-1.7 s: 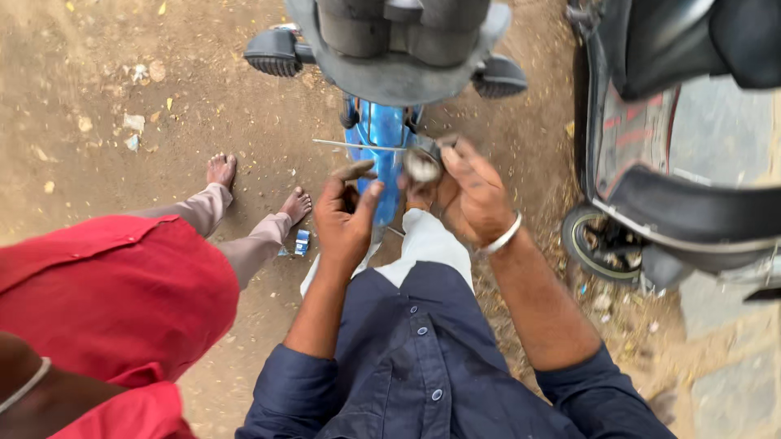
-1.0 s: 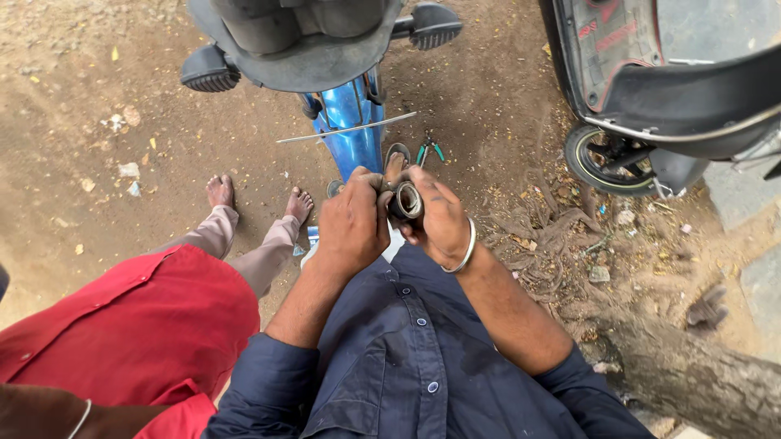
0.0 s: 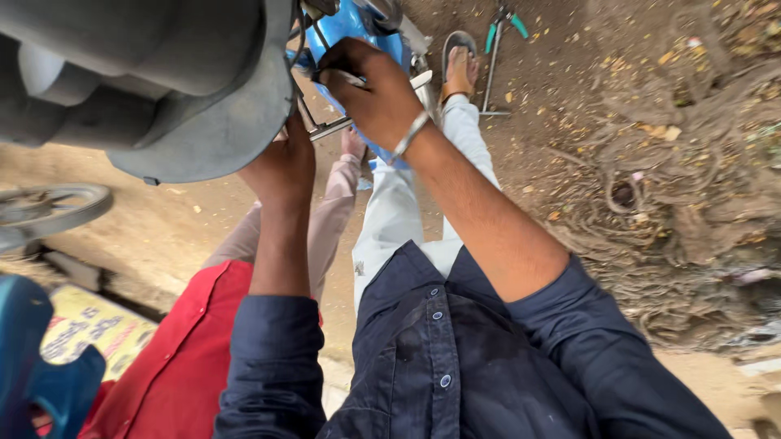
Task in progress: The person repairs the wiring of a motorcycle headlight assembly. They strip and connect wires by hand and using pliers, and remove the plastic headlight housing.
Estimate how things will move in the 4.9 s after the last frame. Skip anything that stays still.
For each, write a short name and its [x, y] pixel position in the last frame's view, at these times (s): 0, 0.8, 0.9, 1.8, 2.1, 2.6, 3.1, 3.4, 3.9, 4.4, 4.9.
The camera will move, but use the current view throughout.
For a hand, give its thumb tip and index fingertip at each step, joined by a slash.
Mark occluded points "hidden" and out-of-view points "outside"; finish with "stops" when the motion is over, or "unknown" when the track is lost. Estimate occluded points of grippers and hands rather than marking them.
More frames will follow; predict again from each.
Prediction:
black electrical tape roll: [338, 71] [320, 112] [321, 113] [322, 96] [318, 94] hidden hidden hidden [351, 121] [346, 110] [340, 99]
headlight wire bundle: hidden [300, 80] [300, 80] [300, 72] [292, 73] [294, 93] [300, 83] [290, 86] [292, 80] [306, 104] [299, 110]
left hand: [288, 99]/[275, 89] [286, 107]/[273, 91] [287, 110]/[274, 94] [296, 85]/[278, 70] [282, 88]/[265, 71] [305, 104]/[306, 101] [298, 90]/[290, 91] [296, 93]/[289, 89] [302, 92]/[307, 101] [318, 109]/[332, 122] [316, 107]/[309, 106]
right hand: [328, 76]/[324, 71] [316, 82]/[310, 92] [313, 82]/[307, 88] [324, 79]/[306, 72] [314, 63]/[303, 82] [308, 77]/[302, 80] [316, 88]/[310, 67] [310, 90]/[317, 93] [344, 120]/[352, 127] [337, 226]/[329, 205] [300, 93]/[313, 103]

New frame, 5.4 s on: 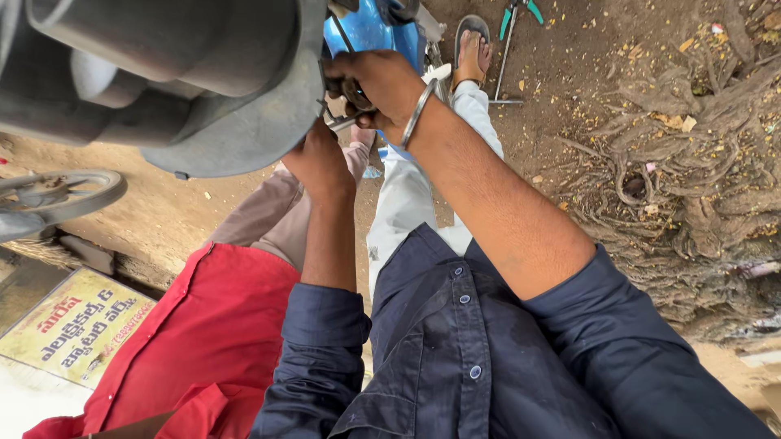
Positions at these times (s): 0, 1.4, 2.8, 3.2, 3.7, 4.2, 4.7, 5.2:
black electrical tape roll: [355, 94] [363, 126] [341, 96] [347, 98] [358, 76] [364, 80] [360, 75] [368, 66]
headlight wire bundle: [325, 104] [325, 108] [322, 95] [326, 88] [324, 91] [328, 100] hidden hidden
left hand: [313, 109]/[317, 113] [303, 110]/[312, 115] [306, 107]/[317, 119] [307, 105]/[319, 118] [301, 105]/[308, 116] [307, 106]/[303, 109] [312, 104]/[299, 97] [308, 103]/[301, 97]
right hand: [331, 70]/[338, 86] [338, 105]/[342, 112] [329, 66]/[312, 56] [329, 70]/[325, 80] [330, 75]/[337, 74] [333, 77]/[341, 76] [328, 78]/[339, 54] [332, 73]/[332, 33]

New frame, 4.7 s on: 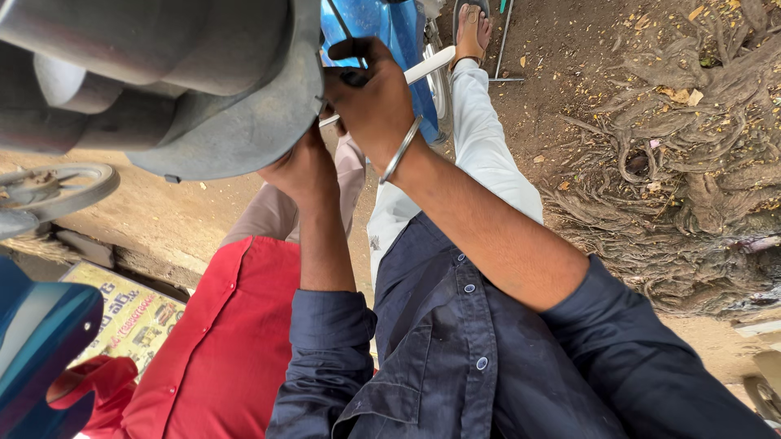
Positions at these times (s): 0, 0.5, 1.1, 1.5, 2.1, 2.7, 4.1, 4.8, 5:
black electrical tape roll: [354, 78] [362, 69] [354, 94] [330, 130] hidden hidden hidden [339, 153] [315, 188]
left hand: [304, 109]/[289, 102] [299, 108]/[292, 101] [287, 108]/[276, 104] [294, 118]/[290, 112] [308, 119]/[300, 113] [324, 137]/[298, 128] [295, 130]/[280, 129] [284, 133]/[272, 140] [310, 183]/[297, 174]
right hand: [320, 82]/[331, 56] [324, 78]/[322, 35] [322, 90]/[323, 101] [316, 101]/[311, 108] [324, 97]/[320, 67] [320, 105]/[307, 76] [326, 118]/[300, 94] [334, 172]/[321, 112] [325, 211]/[281, 135]

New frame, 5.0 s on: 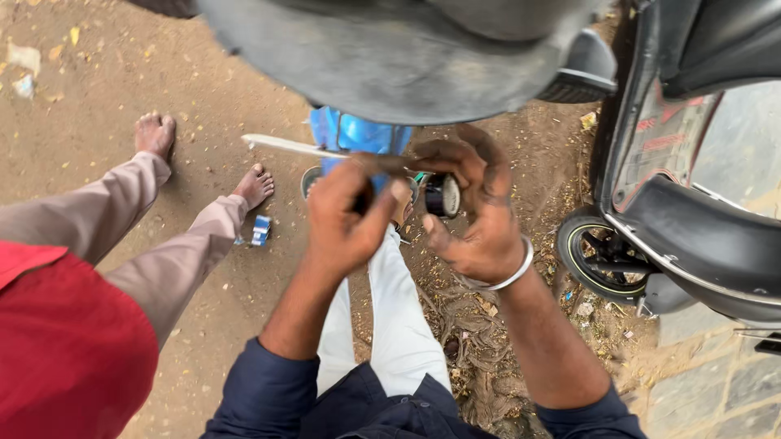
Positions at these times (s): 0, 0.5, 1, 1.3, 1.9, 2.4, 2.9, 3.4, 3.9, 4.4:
black electrical tape roll: [442, 195] [394, 194] hidden hidden hidden hidden [399, 38] stops
headlight wire bundle: hidden hidden [370, 81] [375, 59] [384, 51] [389, 55] [370, 59] [374, 60] [376, 58] [382, 49]
left hand: [399, 186]/[397, 167] [362, 184]/[362, 189] [348, 72]/[370, 59] [363, 68]/[381, 63] [364, 69]/[384, 71] [382, 75]/[402, 71] [363, 73]/[374, 80] [374, 70]/[387, 70] [366, 72]/[382, 84] [380, 68]/[402, 61]
right hand: [418, 221]/[467, 132] [373, 206]/[382, 170] [372, 92]/[368, 72] [387, 62]/[397, 52] [397, 43]/[419, 26] [391, 59]/[414, 24] [367, 54]/[396, 9] [368, 56]/[392, 10] [375, 51]/[392, 12] [372, 59]/[390, 15]

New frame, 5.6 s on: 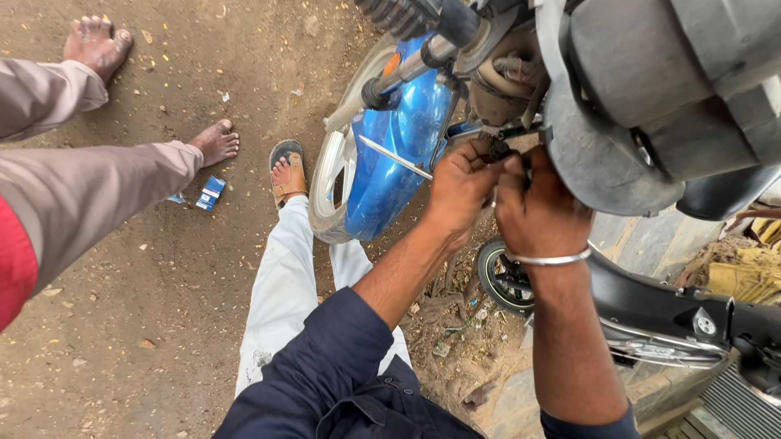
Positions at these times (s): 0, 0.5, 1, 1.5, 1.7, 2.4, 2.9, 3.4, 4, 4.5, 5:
black electrical tape roll: hidden [538, 222] [506, 161] [516, 177] [523, 172] [514, 190] [516, 193] [516, 190] [497, 185] stops
headlight wire bundle: [500, 149] [501, 131] [492, 132] [489, 143] [488, 144] [483, 141] [488, 145] [474, 149] [466, 148] [467, 155] [466, 159]
left hand: [507, 158]/[509, 150] [491, 145]/[485, 144] [471, 155]/[471, 150] [476, 156]/[485, 156] [479, 159]/[486, 156] [468, 150]/[475, 153] [480, 160]/[483, 154] [460, 146]/[468, 145] [457, 137]/[465, 149] [458, 128]/[453, 141] [466, 137]/[464, 153]
right hand: [513, 164]/[530, 160] [510, 208]/[517, 185] [482, 144]/[497, 145] [490, 164]/[496, 145] [493, 154]/[501, 147] [485, 169]/[492, 160] [486, 170]/[499, 161] [500, 167]/[506, 160] [505, 165]/[515, 154] [500, 167]/[515, 158] [515, 162]/[522, 149]

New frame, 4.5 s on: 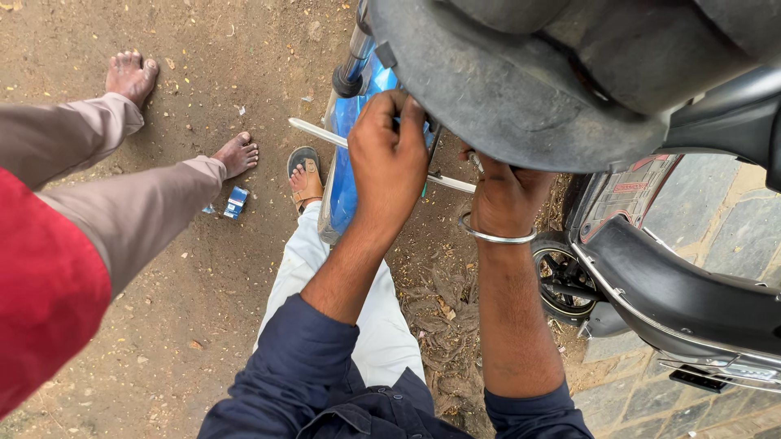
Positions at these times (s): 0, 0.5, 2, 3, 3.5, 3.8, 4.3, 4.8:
black electrical tape roll: [476, 160] [477, 159] [488, 160] [494, 178] [468, 162] [455, 154] [462, 172] hidden
headlight wire bundle: [433, 127] [438, 132] [453, 132] [455, 141] [456, 146] [449, 148] [450, 141] [446, 102]
left hand: [414, 96]/[416, 113] [431, 106]/[433, 126] [449, 111]/[455, 97] [451, 123]/[451, 119] [454, 127]/[450, 98] [455, 128]/[459, 117] [455, 120]/[458, 124] [450, 115]/[454, 133]
right hand: [478, 136]/[493, 122] [500, 128]/[509, 111] [530, 150]/[515, 118] [518, 161]/[518, 144] [493, 128]/[465, 123] [473, 147]/[464, 146] [488, 181]/[497, 142] [463, 123]/[482, 115]

